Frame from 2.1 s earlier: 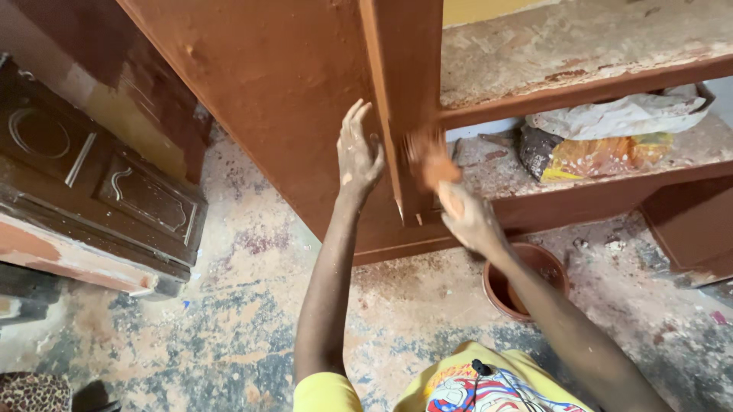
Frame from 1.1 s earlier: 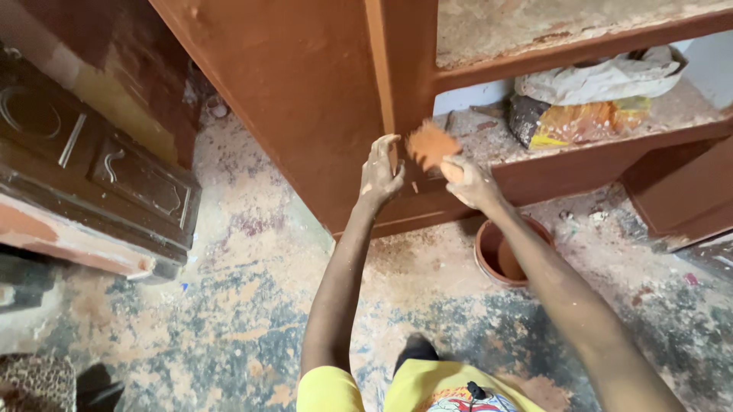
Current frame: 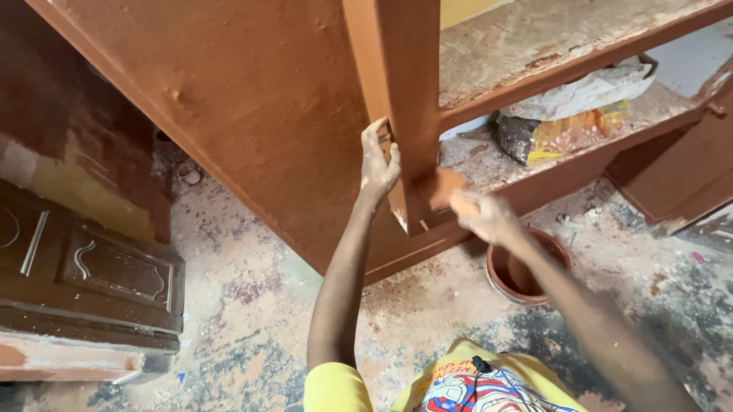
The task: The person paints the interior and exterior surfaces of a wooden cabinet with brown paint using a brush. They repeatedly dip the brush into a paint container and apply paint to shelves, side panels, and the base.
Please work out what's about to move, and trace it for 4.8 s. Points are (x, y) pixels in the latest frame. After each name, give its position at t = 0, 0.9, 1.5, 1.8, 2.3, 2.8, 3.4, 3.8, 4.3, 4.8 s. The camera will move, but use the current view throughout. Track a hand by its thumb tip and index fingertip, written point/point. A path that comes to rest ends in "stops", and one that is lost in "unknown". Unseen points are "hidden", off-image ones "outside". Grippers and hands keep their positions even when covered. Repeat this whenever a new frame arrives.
wide paintbrush coated in brown paint: (449, 189) (433, 160) (437, 208) (428, 137) (428, 179) (432, 130) (437, 220) (434, 104) (441, 212) (429, 149)
left hand: (392, 148)/(382, 119) (384, 184)/(376, 164) (387, 191)/(379, 173) (391, 189)/(384, 169) (389, 193)/(383, 175) (388, 172)/(383, 160) (381, 187)/(377, 175) (387, 184)/(384, 172) (383, 183)/(381, 172) (383, 170)/(383, 162)
right hand: (459, 219)/(461, 195) (444, 199)/(448, 168) (444, 239)/(442, 217) (443, 182)/(442, 152) (433, 206)/(440, 193) (449, 156)/(443, 145) (438, 224)/(435, 219) (456, 147)/(450, 128) (446, 220)/(442, 216) (446, 179)/(441, 169)

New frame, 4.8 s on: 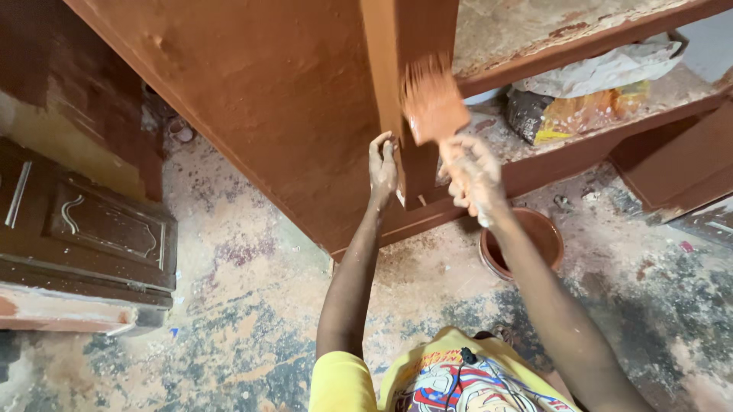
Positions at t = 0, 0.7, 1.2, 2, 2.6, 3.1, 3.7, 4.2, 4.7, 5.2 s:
wide paintbrush coated in brown paint: (441, 124) (455, 66) (445, 201) (449, 120) (442, 194) (477, 62) (442, 198) (432, 121) (437, 182) (449, 135)
left hand: (388, 144)/(389, 135) (385, 133)/(386, 126) (385, 143)/(380, 136) (381, 97)/(368, 98) (362, 123)/(371, 122) (391, 134)/(389, 137) (375, 135)/(383, 140) (389, 146)/(385, 138) (384, 151)/(379, 144) (431, 156)/(452, 161)
right hand: (456, 157)/(452, 145) (471, 113)/(468, 89) (442, 215)/(442, 211) (462, 147)/(459, 136) (441, 211)/(439, 206) (486, 114)/(486, 90) (440, 210)/(438, 202) (444, 159)/(445, 144) (442, 200)/(441, 200) (463, 166)/(460, 153)

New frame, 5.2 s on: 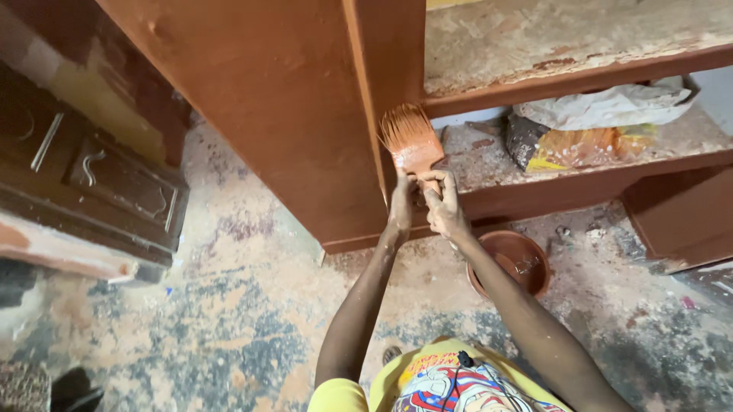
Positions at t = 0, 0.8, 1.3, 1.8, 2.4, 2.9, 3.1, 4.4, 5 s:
wide paintbrush coated in brown paint: (418, 156) (561, 145) (646, 119) (606, 124) (618, 121) (593, 125) (650, 116) (477, 147) (405, 167)
left hand: (403, 172)/(425, 181) (511, 166)/(518, 164) (508, 121)/(503, 86) (500, 119)/(487, 77) (502, 120)/(487, 79) (494, 120)/(481, 82) (495, 125)/(486, 88) (384, 138)/(362, 109) (335, 136)/(328, 122)
right hand: (426, 188)/(427, 175) (532, 195)/(561, 164) (617, 168)/(645, 135) (606, 175)/(619, 137) (599, 170)/(620, 134) (604, 175)/(609, 135) (621, 160)/(653, 131) (469, 195)/(489, 159) (415, 210)/(426, 172)

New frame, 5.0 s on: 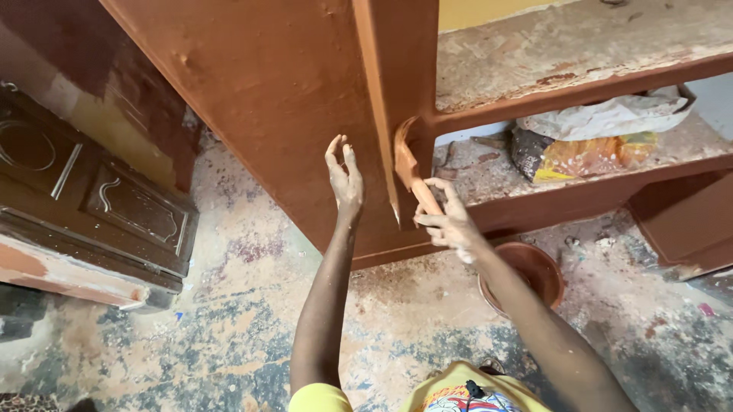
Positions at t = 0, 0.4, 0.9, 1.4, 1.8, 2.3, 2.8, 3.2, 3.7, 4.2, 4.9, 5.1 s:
wide paintbrush coated in brown paint: (412, 175) (464, 156) (455, 161) (452, 163) (457, 163) (573, 128) (682, 119) outside outside (683, 110) outside (675, 106)
left hand: (345, 148)/(337, 136) (337, 151)/(332, 142) (336, 167)/(343, 160) (332, 182)/(333, 173) (380, 165)/(374, 158) (476, 138)/(468, 127) (575, 99)/(581, 70) (596, 96)/(584, 67) (572, 105)/(582, 64) (572, 108)/(583, 64) (562, 111)/(579, 66) (560, 112)/(579, 66)
right hand: (424, 216)/(433, 180) (441, 196)/(465, 171) (428, 198)/(452, 171) (427, 202)/(453, 174) (471, 207)/(475, 172) (579, 173)/(583, 141) (666, 157)/(692, 129) (722, 135)/outside outside (701, 157)/(702, 115) (712, 135)/outside (667, 156)/(688, 119)

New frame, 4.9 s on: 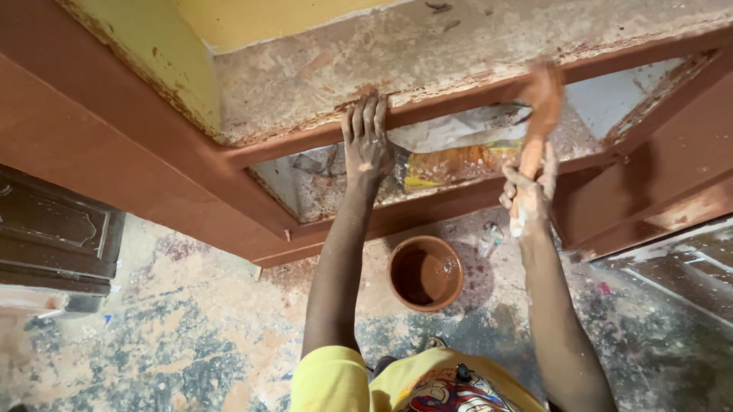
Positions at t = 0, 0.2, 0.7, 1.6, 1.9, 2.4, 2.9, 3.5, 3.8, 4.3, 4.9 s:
wide paintbrush coated in brown paint: (539, 128) (469, 141) (493, 144) (309, 201) (418, 176) (375, 173) (304, 192) (213, 208) (223, 90) (172, 65) (141, 43)
left hand: (379, 139)/(380, 96) (379, 139)/(381, 94) (347, 137)/(337, 103) (275, 171)/(275, 145) (263, 184)/(264, 154) (251, 183)/(246, 152) (215, 190)/(224, 151) (197, 226)/(182, 213) (193, 222)/(187, 220) (127, 211)/(131, 207) (132, 161)/(143, 164)
right hand: (499, 174)/(537, 137) (458, 195)/(487, 154) (472, 182)/(505, 149) (321, 240)/(335, 202) (384, 200)/(419, 172) (354, 207)/(386, 176) (312, 239)/(321, 196) (253, 261)/(241, 207) (261, 152)/(246, 114) (239, 102)/(205, 77) (237, 80)/(231, 79)

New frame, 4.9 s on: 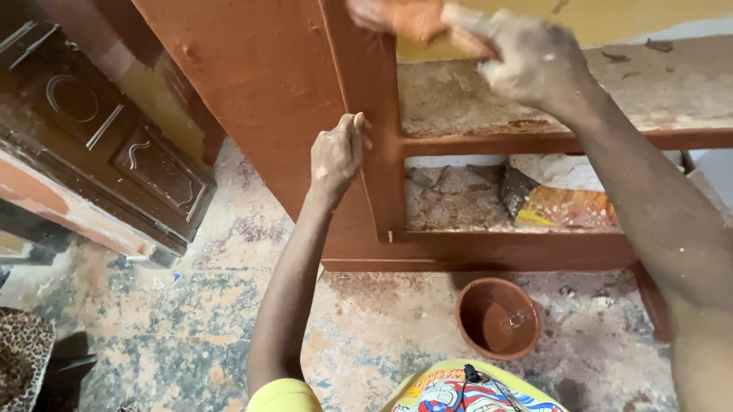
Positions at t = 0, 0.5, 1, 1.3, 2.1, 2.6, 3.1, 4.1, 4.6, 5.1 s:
wide paintbrush coated in brown paint: (427, 22) (432, 126) (426, 134) (447, 3) (399, 163) (343, 56) (369, 104) (373, 141) (340, 36) (364, 149)
left hand: (361, 119)/(362, 125) (371, 144)/(375, 133) (349, 127)/(362, 110) (361, 122)/(359, 110) (395, 179)/(405, 152) (347, 69)/(352, 55) (365, 155)/(375, 124) (360, 164)/(384, 148) (340, 96)/(356, 67) (346, 165)/(380, 152)
right hand: (493, 67)/(487, 65) (490, 119)/(467, 116) (485, 139)/(458, 135) (496, 45)/(489, 41) (401, 182)/(399, 172) (399, 142)/(417, 100) (381, 188)/(371, 168) (420, 74)/(434, 45) (421, 69)/(397, 16) (423, 34)/(387, 5)

